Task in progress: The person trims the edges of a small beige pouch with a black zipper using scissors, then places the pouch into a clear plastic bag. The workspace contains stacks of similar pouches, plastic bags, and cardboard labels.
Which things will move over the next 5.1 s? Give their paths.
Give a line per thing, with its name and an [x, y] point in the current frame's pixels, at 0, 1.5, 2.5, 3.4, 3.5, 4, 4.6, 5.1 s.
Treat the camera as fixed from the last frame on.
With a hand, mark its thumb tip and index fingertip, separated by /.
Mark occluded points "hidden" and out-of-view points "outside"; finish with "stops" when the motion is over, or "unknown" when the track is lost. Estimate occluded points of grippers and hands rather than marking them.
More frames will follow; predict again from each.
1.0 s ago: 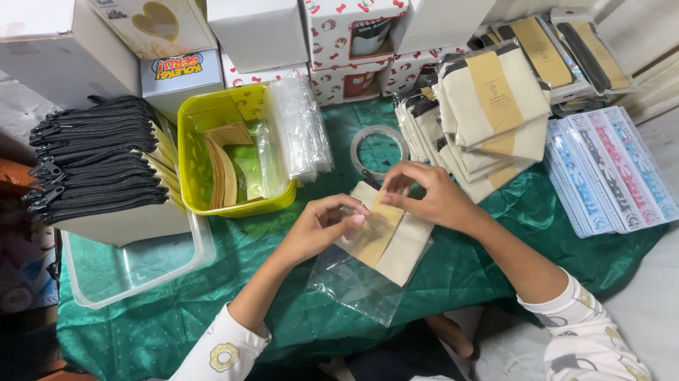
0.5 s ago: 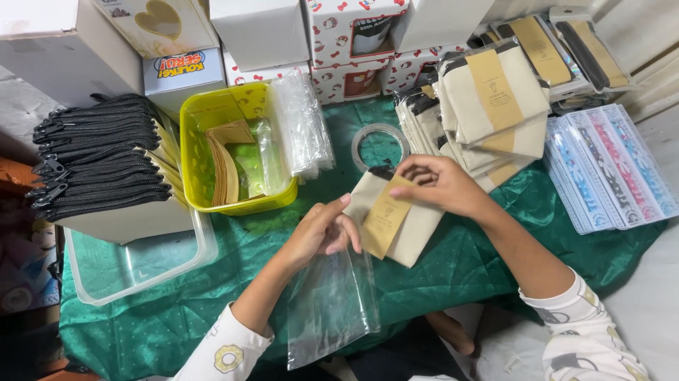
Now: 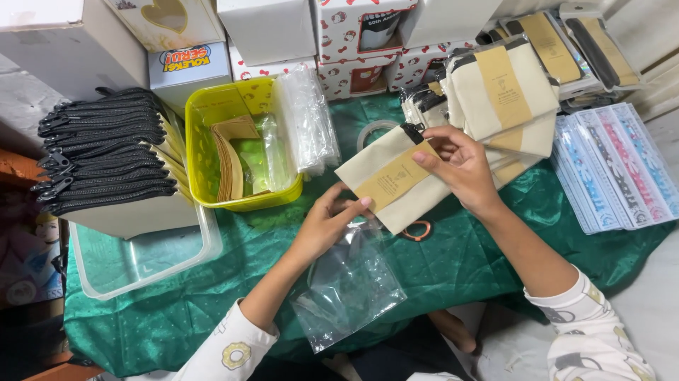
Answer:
beige pouch with black zipper and brown paper band: [394, 180] [392, 176] [393, 168] [395, 151] [399, 151] [412, 154] [420, 169] [425, 192]
clear plastic bag: [347, 286] [358, 285] [361, 274] [361, 266] [360, 264] [367, 256] [379, 256] [370, 259]
left hand: [374, 201]/[370, 194] [374, 205]/[376, 218] [376, 212]/[368, 212] [368, 209]/[376, 189] [368, 207]/[376, 191] [379, 203]/[379, 192] [374, 212]/[358, 174] [372, 210]/[355, 177]
right hand: [416, 155]/[422, 134] [390, 170]/[398, 152] [397, 176]/[391, 154] [397, 157]/[400, 132] [401, 156]/[405, 131] [416, 164]/[421, 132] [424, 175]/[418, 147] [427, 197]/[417, 173]

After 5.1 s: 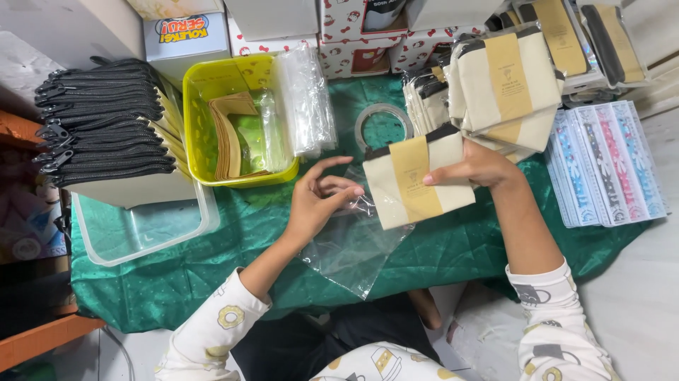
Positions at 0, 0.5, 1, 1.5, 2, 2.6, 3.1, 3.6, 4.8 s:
beige pouch with black zipper and brown paper band: [417, 178] [418, 201] [400, 213] [395, 189] [378, 204] [378, 218] [373, 209] [368, 201] [372, 200]
clear plastic bag: [359, 239] [349, 255] [338, 255] [325, 202] [316, 222] [312, 249] [320, 223] [328, 216] [372, 197]
left hand: [363, 193]/[350, 159] [371, 201]/[368, 173] [357, 189]/[373, 170] [364, 208]/[378, 181] [370, 212]/[378, 192] [365, 208]/[371, 194] [358, 186]/[371, 175] [300, 192]/[318, 185] [347, 176]/[360, 165]
right hand: [418, 183]/[411, 159] [421, 205]/[416, 186] [401, 218]/[393, 194] [399, 195]/[388, 168] [386, 215]/[374, 186] [387, 221]/[374, 196] [383, 214]/[375, 183] [382, 202]/[379, 165] [407, 155]/[412, 146]

